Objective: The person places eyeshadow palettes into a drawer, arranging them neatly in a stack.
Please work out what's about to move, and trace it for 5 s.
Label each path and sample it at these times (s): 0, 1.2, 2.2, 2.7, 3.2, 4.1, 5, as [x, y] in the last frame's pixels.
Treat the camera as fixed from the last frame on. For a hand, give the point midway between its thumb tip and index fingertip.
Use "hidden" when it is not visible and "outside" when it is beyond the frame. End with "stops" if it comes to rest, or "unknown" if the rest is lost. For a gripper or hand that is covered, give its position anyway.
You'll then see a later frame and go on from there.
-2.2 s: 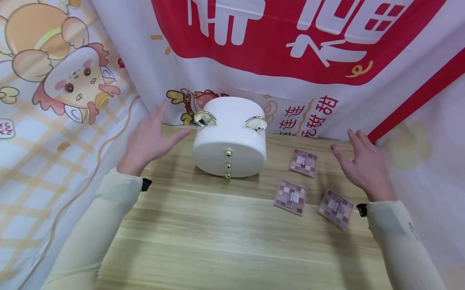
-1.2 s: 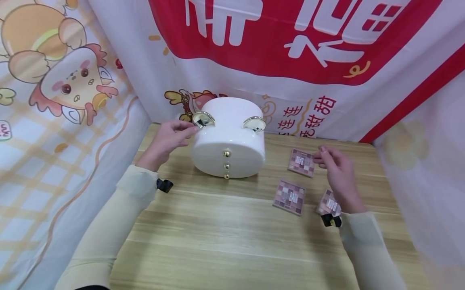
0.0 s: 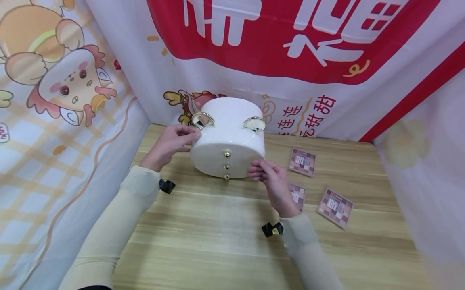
white drawer with gold knob: [227, 153] [228, 153] [228, 154] [227, 156] [228, 159] [225, 165] [225, 168]
right hand: [252, 162] [225, 158] [223, 158] [223, 164] [222, 170] [218, 184] [218, 193]

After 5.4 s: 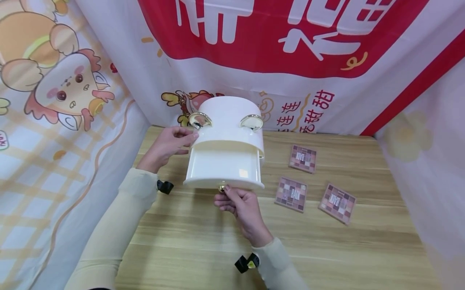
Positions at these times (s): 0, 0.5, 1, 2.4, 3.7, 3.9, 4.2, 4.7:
pink eyeshadow palette: [291, 195] [291, 195] [291, 195] [291, 195] [289, 194] [289, 192] [292, 188] [296, 180]
right hand: [218, 189] [217, 193] [230, 202] [287, 192] [293, 194] [293, 193] [297, 189] [301, 180]

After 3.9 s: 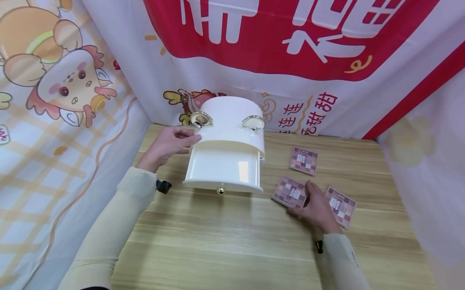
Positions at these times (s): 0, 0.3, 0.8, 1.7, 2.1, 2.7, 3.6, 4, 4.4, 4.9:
pink eyeshadow palette: [290, 194] [293, 190] [297, 182] [288, 168] [276, 166] [259, 167] [233, 164] [225, 163] [222, 162] [220, 161]
right hand: [294, 195] [298, 191] [301, 182] [293, 171] [282, 169] [266, 169] [241, 164] [234, 162] [230, 161] [225, 162]

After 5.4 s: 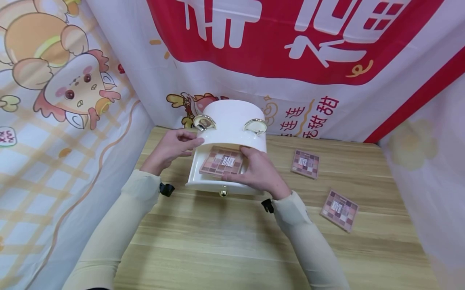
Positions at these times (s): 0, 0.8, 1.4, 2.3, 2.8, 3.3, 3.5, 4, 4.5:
right hand: [224, 165] [231, 156] [251, 158] [283, 169] [304, 177] [324, 189] [328, 195] [337, 206] [340, 214]

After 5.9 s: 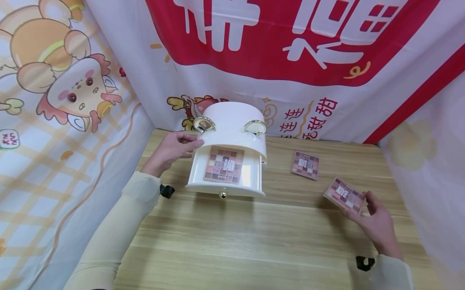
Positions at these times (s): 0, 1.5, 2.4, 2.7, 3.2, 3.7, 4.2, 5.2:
pink eyeshadow palette: [344, 198] [316, 173] [279, 166] [265, 166] [247, 166] [235, 168] [225, 166] [224, 167]
right hand: [352, 200] [320, 176] [285, 168] [272, 167] [256, 167] [244, 166] [232, 164] [235, 159]

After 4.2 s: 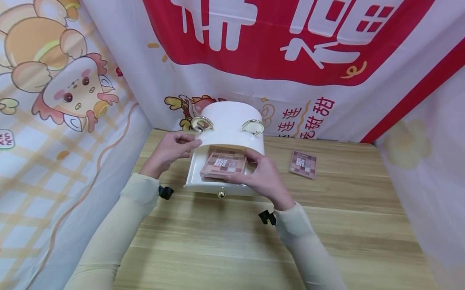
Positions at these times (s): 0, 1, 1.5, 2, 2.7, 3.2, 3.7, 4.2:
right hand: [230, 163] [234, 158] [255, 154] [277, 153] [297, 158] [305, 164] [301, 167] [302, 167]

